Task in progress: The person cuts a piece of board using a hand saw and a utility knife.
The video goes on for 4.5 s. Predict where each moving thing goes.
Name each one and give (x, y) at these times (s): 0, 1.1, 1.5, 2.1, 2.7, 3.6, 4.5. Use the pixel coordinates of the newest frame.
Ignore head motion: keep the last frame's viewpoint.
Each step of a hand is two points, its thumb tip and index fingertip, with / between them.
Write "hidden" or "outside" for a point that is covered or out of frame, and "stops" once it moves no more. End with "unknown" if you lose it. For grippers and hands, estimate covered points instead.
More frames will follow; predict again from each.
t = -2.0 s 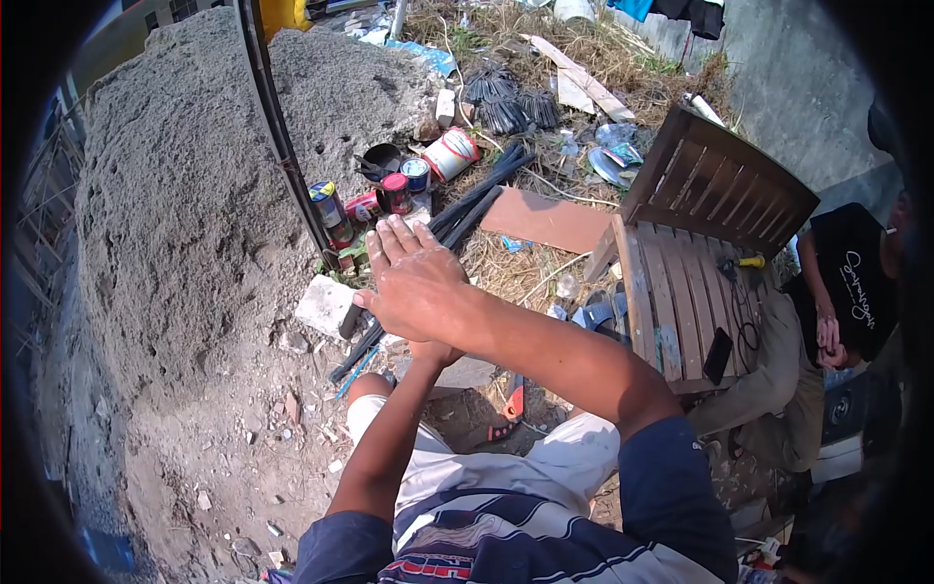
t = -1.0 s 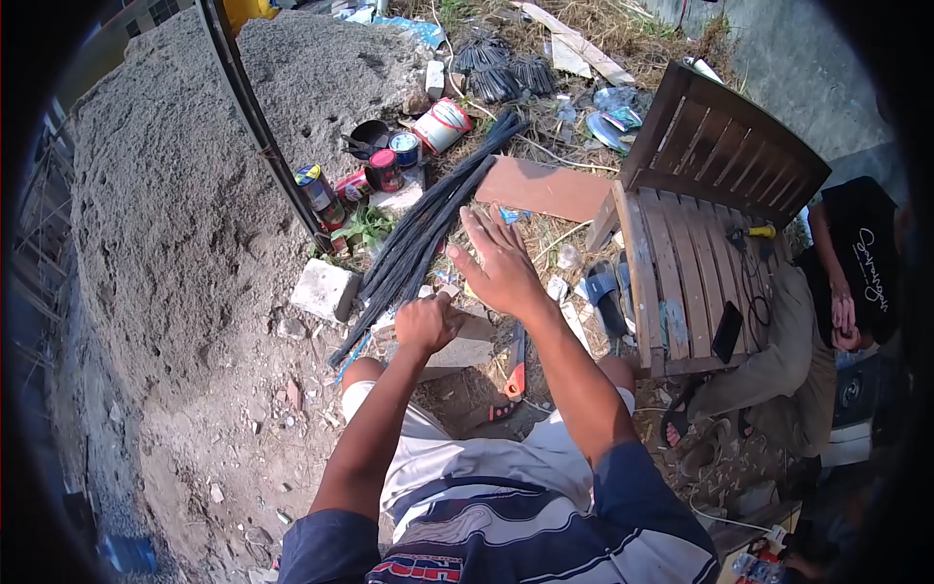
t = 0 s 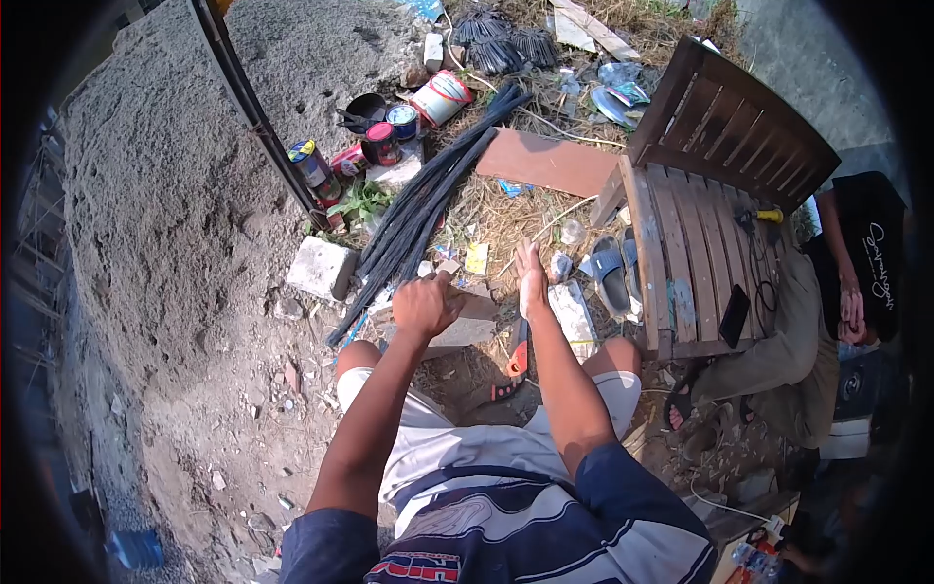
grey weathered board: (461, 318) (420, 323) (422, 328) (439, 311) (443, 307) (442, 309) (448, 320)
hand saw with orange handle: (521, 347) (482, 371) (543, 315) (501, 310) (511, 324) (287, 326) (522, 304)
left hand: (462, 302)/(443, 287) (461, 298)/(449, 286) (467, 285)/(461, 281) (464, 265)/(432, 261) (466, 260)/(431, 265) (462, 278)/(433, 271) (461, 281)/(434, 271)
right hand: (533, 250)/(524, 245) (422, 331)/(428, 335) (551, 317)/(549, 323) (509, 364)/(518, 356) (512, 377)/(522, 369) (442, 368)/(451, 344) (513, 338)/(528, 334)

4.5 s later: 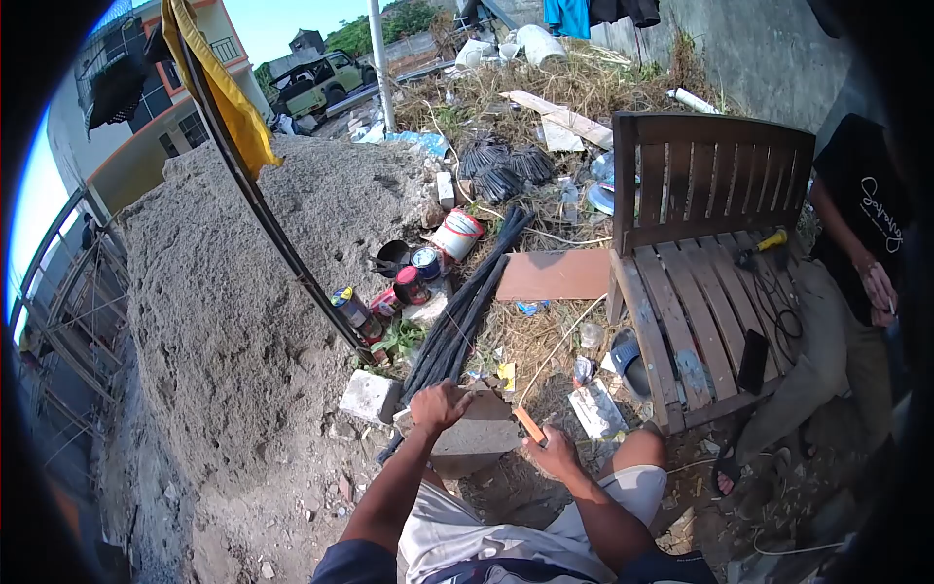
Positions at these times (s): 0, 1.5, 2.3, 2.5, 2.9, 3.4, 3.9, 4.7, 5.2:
hand saw with orange handle: (517, 409) (517, 404) (515, 407) (515, 407) (515, 404) (517, 407) (521, 410) (521, 400) (544, 385)
left hand: (473, 397)/(452, 391) (172, 231)/(147, 225) (168, 236)/(160, 219) (172, 235)/(162, 218) (320, 280)/(300, 232) (249, 310)/(315, 265) (455, 323)/(446, 376) (480, 406)/(470, 396) (480, 410)/(470, 402)
right hand: (526, 440)/(543, 435) (529, 442)/(543, 439) (526, 442)/(542, 439) (527, 443)/(541, 439) (526, 443)/(541, 442) (529, 443)/(540, 439) (531, 446)/(544, 444) (535, 439)/(539, 443) (547, 422)/(560, 418)

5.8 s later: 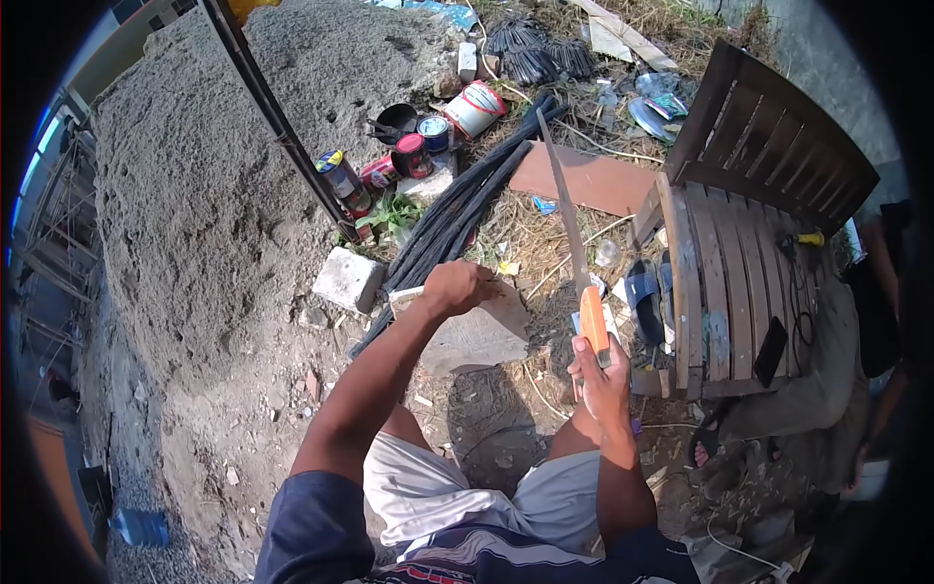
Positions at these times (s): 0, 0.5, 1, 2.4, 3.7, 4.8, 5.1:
grey weathered board: (467, 328) (500, 323) (495, 327) (484, 308) (487, 297) stops
hand saw with orange handle: (581, 270) (569, 317) (553, 319) (541, 277) (559, 331) (531, 289) (553, 348)
left hand: (495, 295)/(489, 286) (521, 276)/(511, 261) (516, 281)/(501, 255) (509, 270)/(490, 244) (500, 258)/(481, 239) stops
right hand: (578, 343)/(578, 344) (566, 376)/(569, 372) (552, 374)/(560, 375) (548, 328)/(556, 326) (564, 377)/(571, 375) (538, 332)/(548, 327) (557, 393)/(564, 395)

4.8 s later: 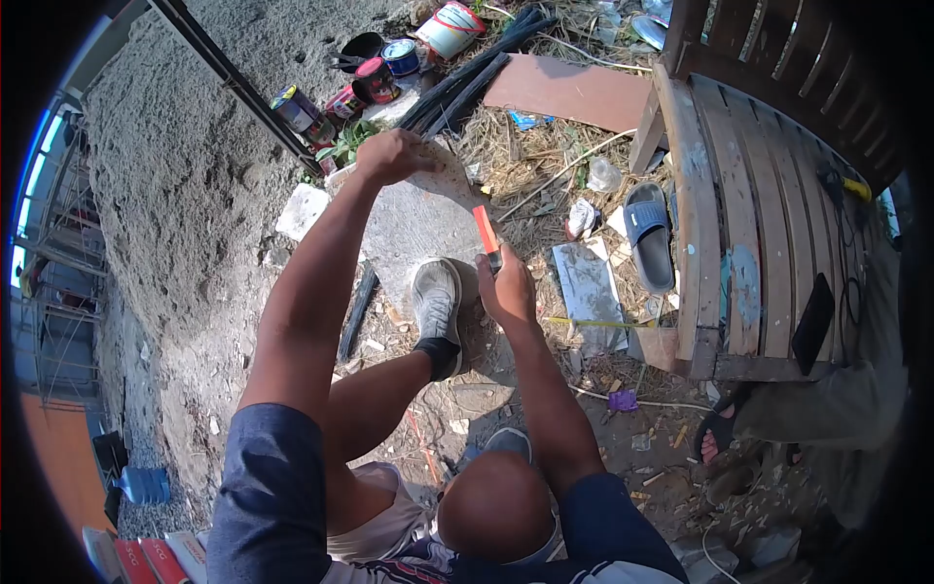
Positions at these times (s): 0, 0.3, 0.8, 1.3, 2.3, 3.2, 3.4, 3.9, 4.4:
hand saw with orange handle: (476, 204) (507, 285) (508, 298) (505, 289) (497, 274) (494, 243) (488, 227) (506, 301) (488, 231)
right hand: (483, 261)/(505, 257) (508, 346)/(521, 350) (512, 360)/(528, 365) (508, 346)/(524, 345) (502, 331)/(516, 329) (496, 304)/(511, 304) (490, 287)/(504, 289) (514, 375)/(527, 369) (502, 297)/(507, 294)

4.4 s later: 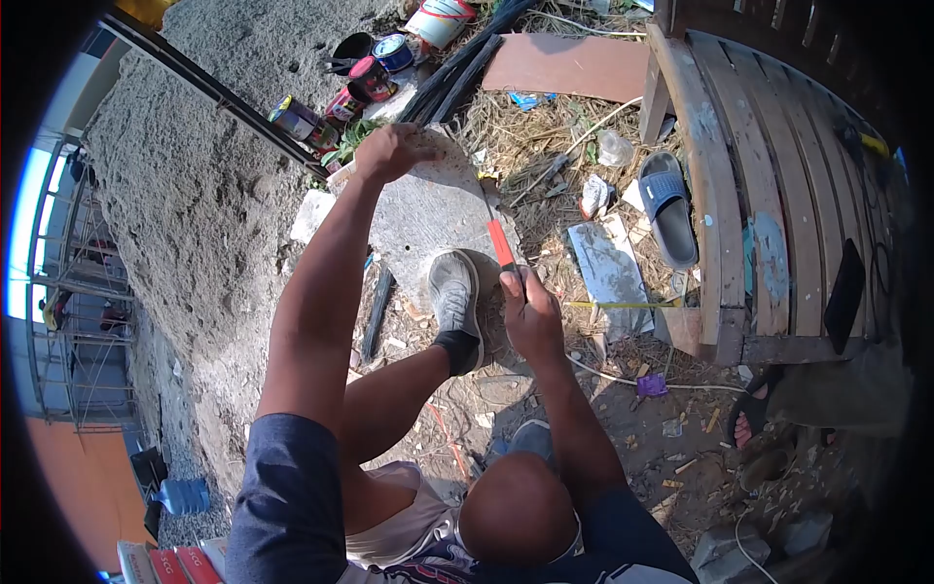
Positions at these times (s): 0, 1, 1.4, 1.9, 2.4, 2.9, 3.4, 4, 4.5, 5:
grey weathered board: (423, 213) (429, 212) (432, 211) (434, 210) (432, 209) (432, 211) (432, 211) (427, 214) (425, 218) (377, 251)
hand saw with orange handle: (490, 219) (504, 239) (522, 290) (525, 270) (516, 269) (518, 273) (519, 277) (523, 313) (532, 312) (504, 317)
left hand: (440, 160)/(408, 135) (439, 157)/(413, 132) (438, 158)/(413, 130) (447, 155)/(423, 127) (440, 156)/(414, 127) (439, 157)/(414, 130) (435, 156)/(412, 129) (428, 157)/(403, 134) (418, 166)/(390, 147) (314, 217)/(298, 217)
right hand: (510, 287)/(518, 283) (526, 303)/(532, 298) (541, 353)/(546, 338) (546, 332)/(550, 323) (534, 333)/(539, 323) (538, 334)/(541, 324) (539, 337)/(543, 327) (540, 379)/(546, 368) (550, 374)/(557, 362) (528, 382)/(540, 362)

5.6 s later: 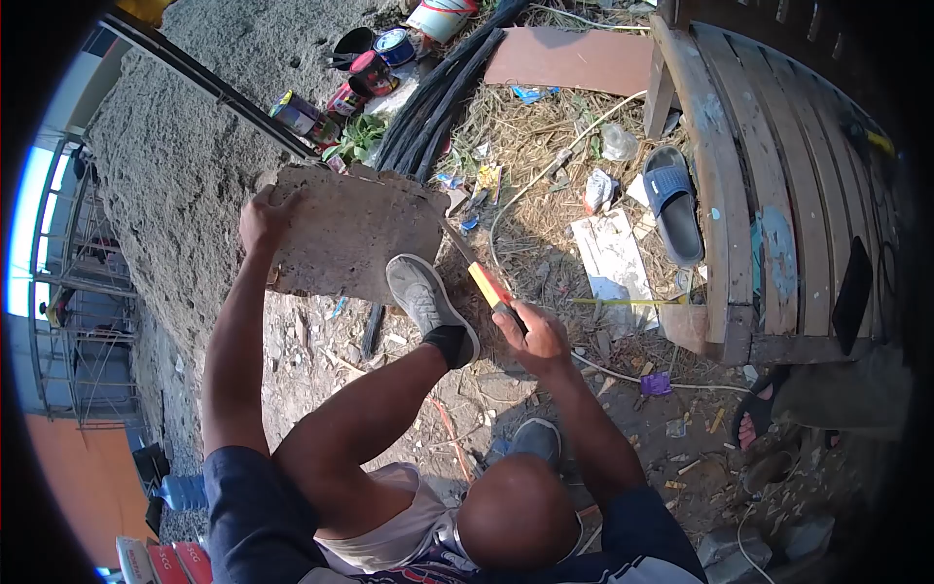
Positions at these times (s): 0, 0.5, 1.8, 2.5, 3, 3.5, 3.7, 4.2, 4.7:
grey weathered board: (350, 234) (369, 198) (351, 206) (353, 228) (325, 253) (316, 251) (319, 243) (323, 234) (310, 252)
hand saw with orange handle: (471, 261) (485, 270) (461, 241) (462, 316) (558, 270) (541, 240) stops
thin board offcut strip: hidden hidden hidden hidden (365, 222) (373, 218) (377, 211) (388, 193) (434, 174)
left hand: (303, 191)/(275, 188) (358, 148)/(332, 131) (319, 156)/(298, 157) (316, 181)/(297, 178) (268, 223)/(251, 243) (273, 219)/(253, 239) (277, 208)/(257, 228) (284, 198)/(263, 220) (260, 224)/(246, 248)
right hand: (498, 318)/(510, 304) (505, 320)/(508, 318) (483, 299)/(495, 288) (485, 399)/(502, 377) (533, 341)/(551, 310) (426, 244)/(430, 231) (430, 235)/(434, 226) (430, 225)/(437, 213) (446, 215)/(458, 183)

